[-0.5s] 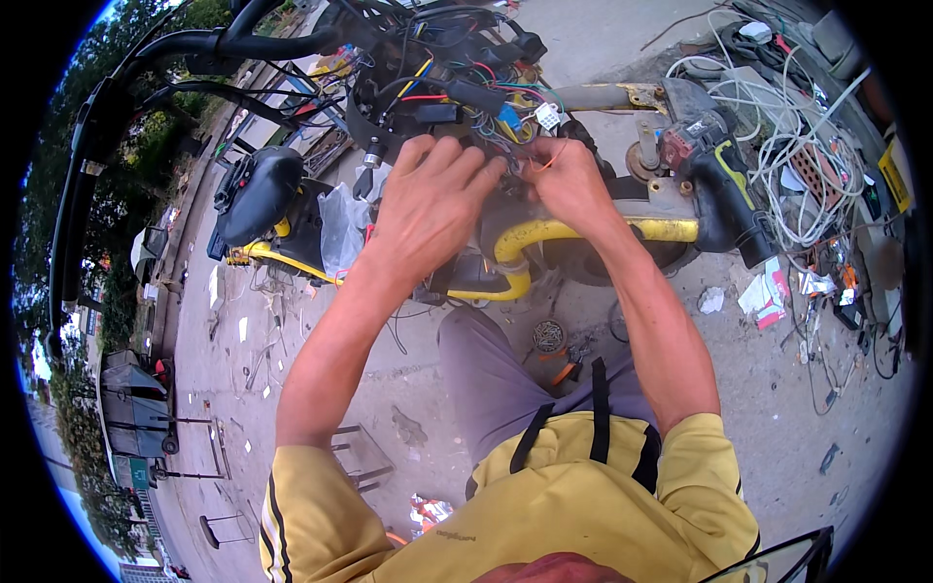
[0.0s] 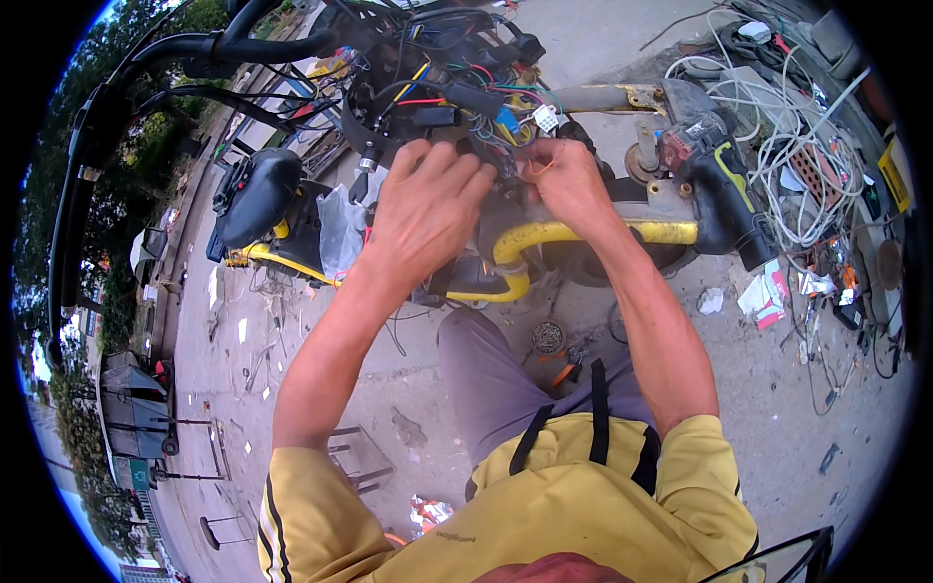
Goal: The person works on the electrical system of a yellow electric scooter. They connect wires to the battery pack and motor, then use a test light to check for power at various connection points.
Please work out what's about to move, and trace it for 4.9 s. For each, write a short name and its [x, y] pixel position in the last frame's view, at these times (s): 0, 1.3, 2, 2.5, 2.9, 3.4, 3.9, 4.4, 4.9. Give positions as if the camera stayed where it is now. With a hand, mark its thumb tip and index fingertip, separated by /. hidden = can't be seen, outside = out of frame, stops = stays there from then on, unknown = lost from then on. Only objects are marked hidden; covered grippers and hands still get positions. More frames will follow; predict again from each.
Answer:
thin wire bunch with orange lead and connector: [525, 166] [517, 157] [519, 158] [514, 160] [514, 160] [518, 158] [518, 156] [509, 153] [507, 155]
left hand: [463, 200]/[486, 172] [465, 194]/[491, 163] [470, 198]/[489, 167] [475, 199]/[493, 166] [477, 199]/[493, 160] [482, 197]/[494, 162] [485, 181]/[507, 149] [478, 179]/[500, 147] [478, 180]/[494, 155]
right hand: [520, 166]/[517, 165] [518, 170]/[510, 168] [516, 168]/[510, 164] [516, 167]/[511, 168] [514, 169]/[509, 161] [520, 163]/[513, 161] [518, 164]/[511, 162] [513, 164]/[503, 157] [505, 165]/[493, 157]

